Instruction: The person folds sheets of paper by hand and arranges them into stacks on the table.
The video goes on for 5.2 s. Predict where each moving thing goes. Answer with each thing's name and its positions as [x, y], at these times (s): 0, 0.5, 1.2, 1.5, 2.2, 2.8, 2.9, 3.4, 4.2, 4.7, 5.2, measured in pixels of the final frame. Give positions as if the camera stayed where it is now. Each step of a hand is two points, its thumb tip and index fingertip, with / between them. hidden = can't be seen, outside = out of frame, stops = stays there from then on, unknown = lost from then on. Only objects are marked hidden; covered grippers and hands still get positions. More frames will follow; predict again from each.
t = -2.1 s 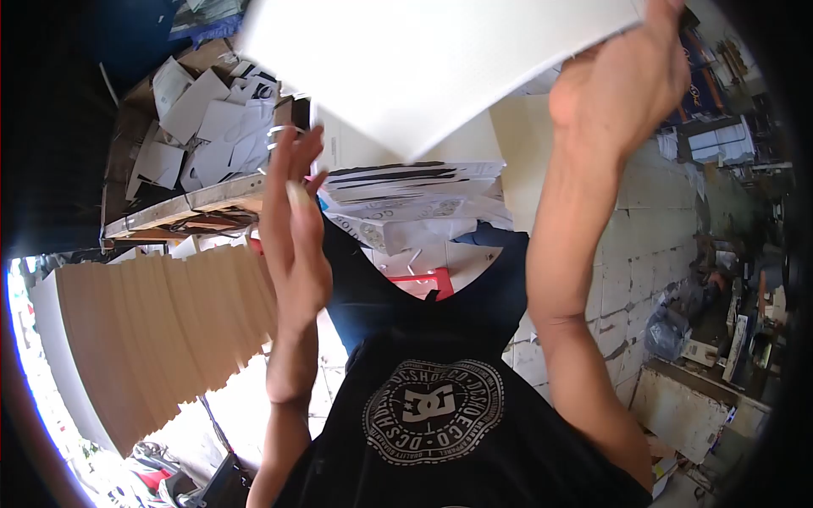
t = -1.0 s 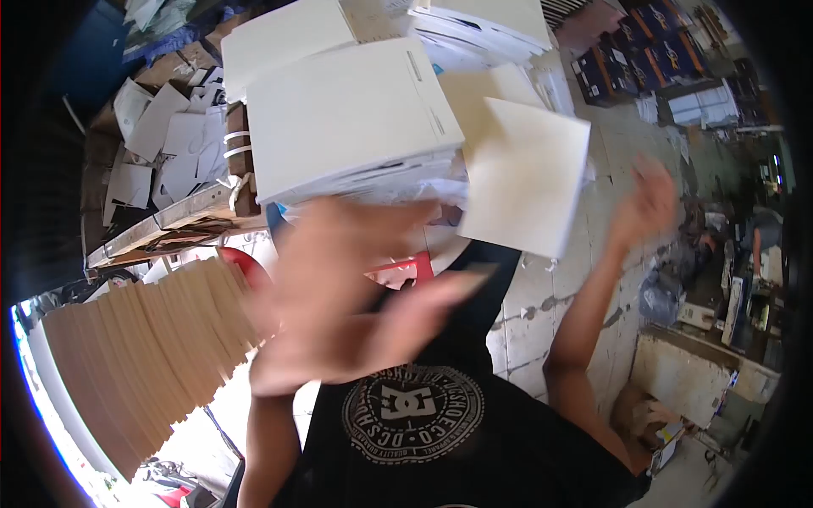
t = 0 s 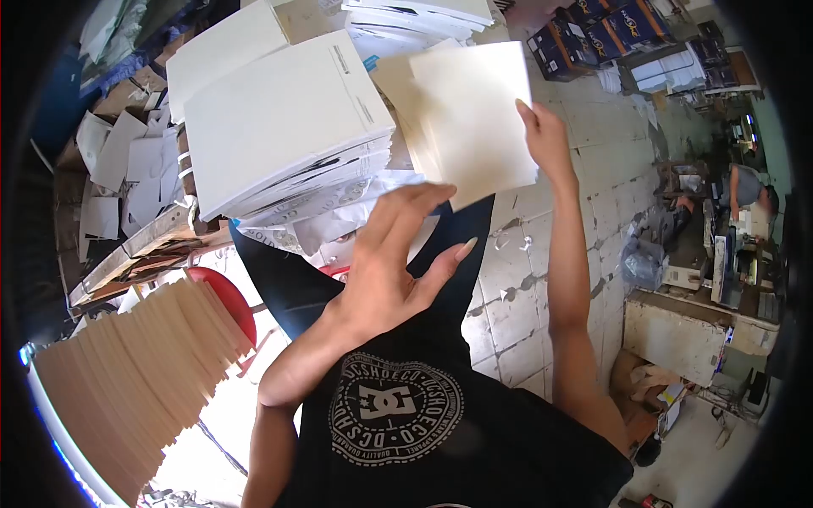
cream paper sheet: [475, 121] [486, 304] [375, 306] [362, 308] [615, 95] [247, 109] [249, 112] [247, 118] [253, 114] [258, 114] [269, 116]
left hand: [452, 248]/[447, 193] [455, 284]/[449, 272] [433, 283]/[421, 254] [412, 273]/[392, 252] [129, 191]/[102, 205] [214, 221]/[198, 216] [213, 221]/[200, 217] [192, 213]/[198, 214] [173, 203]/[213, 227] [195, 203]/[219, 229] [196, 201]/[217, 229]
right hand: [520, 110]/[523, 115] [534, 279]/[540, 273] [435, 263]/[431, 259] [422, 269]/[415, 260] [712, 184]/[722, 179] [366, 89]/[366, 84] [362, 93]/[364, 87] [356, 95]/[360, 88] [360, 95]/[361, 88] [357, 95]/[360, 96] [361, 99]/[379, 109]

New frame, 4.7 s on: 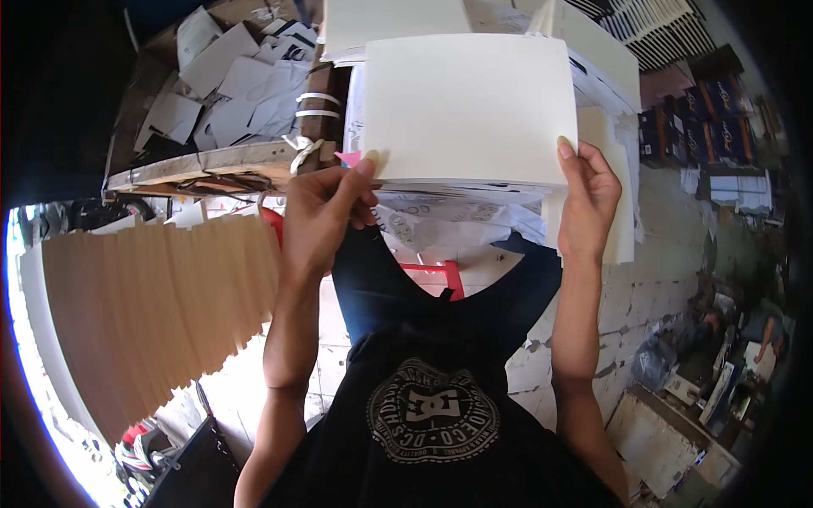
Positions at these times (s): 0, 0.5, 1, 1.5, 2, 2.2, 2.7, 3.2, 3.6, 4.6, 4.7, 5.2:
cream paper sheet: [467, 108] [469, 114] [468, 115] [471, 117] outside outside [405, 11] stops
cream paper sheet: hidden hidden hidden hidden [592, 203] [592, 203] [592, 203] [596, 212] [641, 251] [592, 290] [665, 262] [535, 96]
left hand: [365, 160]/[371, 197] [365, 159]/[370, 197] [363, 159]/[371, 195] [373, 159]/[375, 196] [268, 222]/[297, 217] [272, 227]/[292, 226] [275, 221]/[292, 221] [582, 349]/[590, 329] [609, 363]/[627, 334] [330, 164]/[324, 156] [244, 105]/[217, 99] [374, 71]/[361, 53]
right hand: [563, 146]/[560, 146] [558, 148]/[564, 163] [556, 152]/[573, 152] [517, 224]/[567, 162] outside [391, 9]/outside [614, 202]/[648, 190] [628, 235]/[632, 244] [666, 305]/[663, 313] [673, 331]/[668, 329] [707, 350]/[717, 332] [635, 156]/[648, 129]

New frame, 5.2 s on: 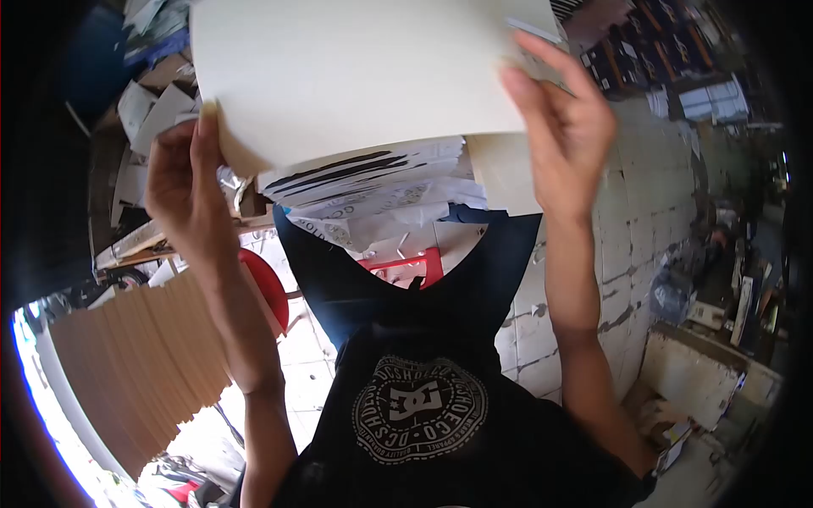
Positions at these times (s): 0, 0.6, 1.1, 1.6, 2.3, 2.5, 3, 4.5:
white printed booklet: [356, 163] hidden hidden hidden hidden hidden hidden [338, 121]
cream paper sheet: [362, 70] [352, 93] [356, 104] [353, 106] [342, 104] [336, 106] [336, 106] hidden
cream paper sheet: hidden hidden hidden hidden [494, 104] [494, 104] [494, 104] [523, 122]
left hand: [209, 124]/[207, 109] [252, 116]/[247, 124] [260, 128]/[255, 133] [263, 128]/[256, 136] [266, 132]/[257, 144] [260, 146]/[249, 144] [288, 188]/[278, 177] [262, 151]/[241, 148]
right hand: [501, 78]/[515, 42] [439, 99]/[461, 107] [435, 106]/[456, 117] [433, 109]/[459, 121] [433, 111]/[461, 123] [432, 111]/[462, 122] [368, 142]/[361, 74] [567, 148]/[592, 149]

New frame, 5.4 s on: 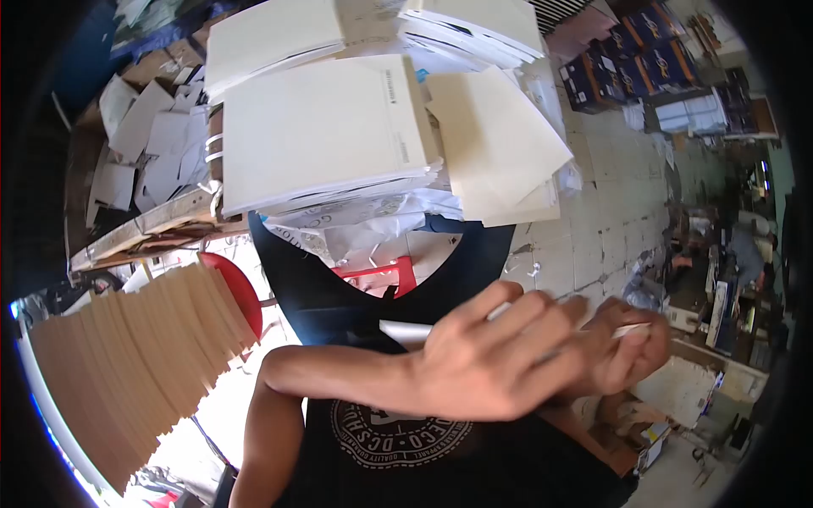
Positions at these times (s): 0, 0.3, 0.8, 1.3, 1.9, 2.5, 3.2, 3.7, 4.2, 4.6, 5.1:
white printed booklet: [324, 130] [324, 130] [324, 130] [324, 130] [280, 144] hidden hidden hidden hidden hidden hidden
cream paper sheet: [413, 334] [364, 309] [418, 337] [612, 202] [366, 79] [322, 112] [320, 113] [327, 112] [329, 122] stops
left hand: [574, 356]/[589, 324] [502, 310]/[499, 281] [482, 333]/[495, 312] [167, 184]/[156, 179] [227, 216]/[233, 214] [241, 224]/[230, 216] [235, 226]/[227, 216] [230, 204]/[252, 231] [232, 203]/[252, 229] [233, 202]/[251, 231] [236, 200]/[253, 224]
right hand: [640, 335]/[622, 314] [529, 310]/[522, 294] [512, 307]/[506, 310] [693, 278]/[703, 260] [458, 110]/[450, 101] [411, 124]/[407, 114] [405, 125]/[400, 113] [403, 124]/[399, 122] [409, 125]/[422, 138] [404, 131]/[427, 144] [269, 253]/[266, 175]

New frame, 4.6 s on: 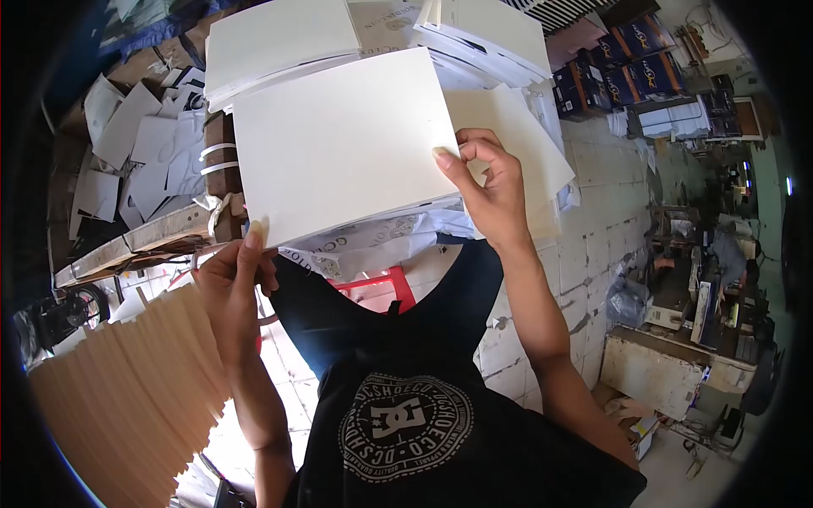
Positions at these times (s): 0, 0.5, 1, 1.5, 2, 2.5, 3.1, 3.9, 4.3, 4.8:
cream paper sheet: [346, 142] [345, 146] [334, 157] [271, 7] [274, 35] stops
cream paper sheet: [523, 146] [523, 146] [523, 146] [523, 146] [510, 151] [503, 144] [510, 249] [416, 335] [612, 218] [366, 87]
left hand: [252, 231]/[271, 261] [256, 228]/[273, 252] [247, 249]/[274, 284] [199, 309]/[210, 302] [225, 302]/[233, 297] [443, 320]/[440, 305] [604, 344]/[617, 324] [497, 351]/[515, 326] [146, 191]/[114, 195] [235, 189]/[244, 194]
right hand: [438, 158]/[458, 172] [296, 287]/[298, 204] [390, 236]/[373, 152] [264, 46]/[249, 32] [547, 165]/[568, 151] [547, 165]/[551, 162] [625, 299]/[626, 300] [507, 324]/[508, 323] [681, 292]/[681, 280] [502, 147]/[504, 156]

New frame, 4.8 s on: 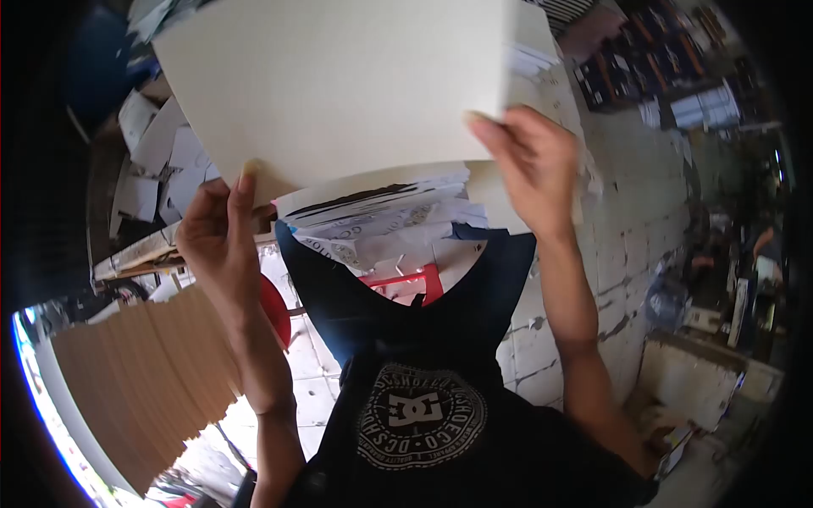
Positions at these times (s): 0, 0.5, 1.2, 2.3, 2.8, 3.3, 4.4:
cream paper sheet: [343, 86] [374, 129] [380, 134] [381, 132] [383, 132] [367, 131] [353, 138]
left hand: [240, 177]/[251, 182] [285, 174]/[279, 219] [291, 171]/[281, 216] [293, 170]/[283, 208] [293, 169]/[279, 215] [284, 176]/[279, 200] [295, 216]/[287, 208]
right hand: [474, 124]/[482, 134] [448, 144]/[454, 147] [448, 150]/[464, 157] [443, 184]/[466, 149] [450, 184]/[470, 150] [450, 171]/[459, 153] [403, 190]/[407, 144]

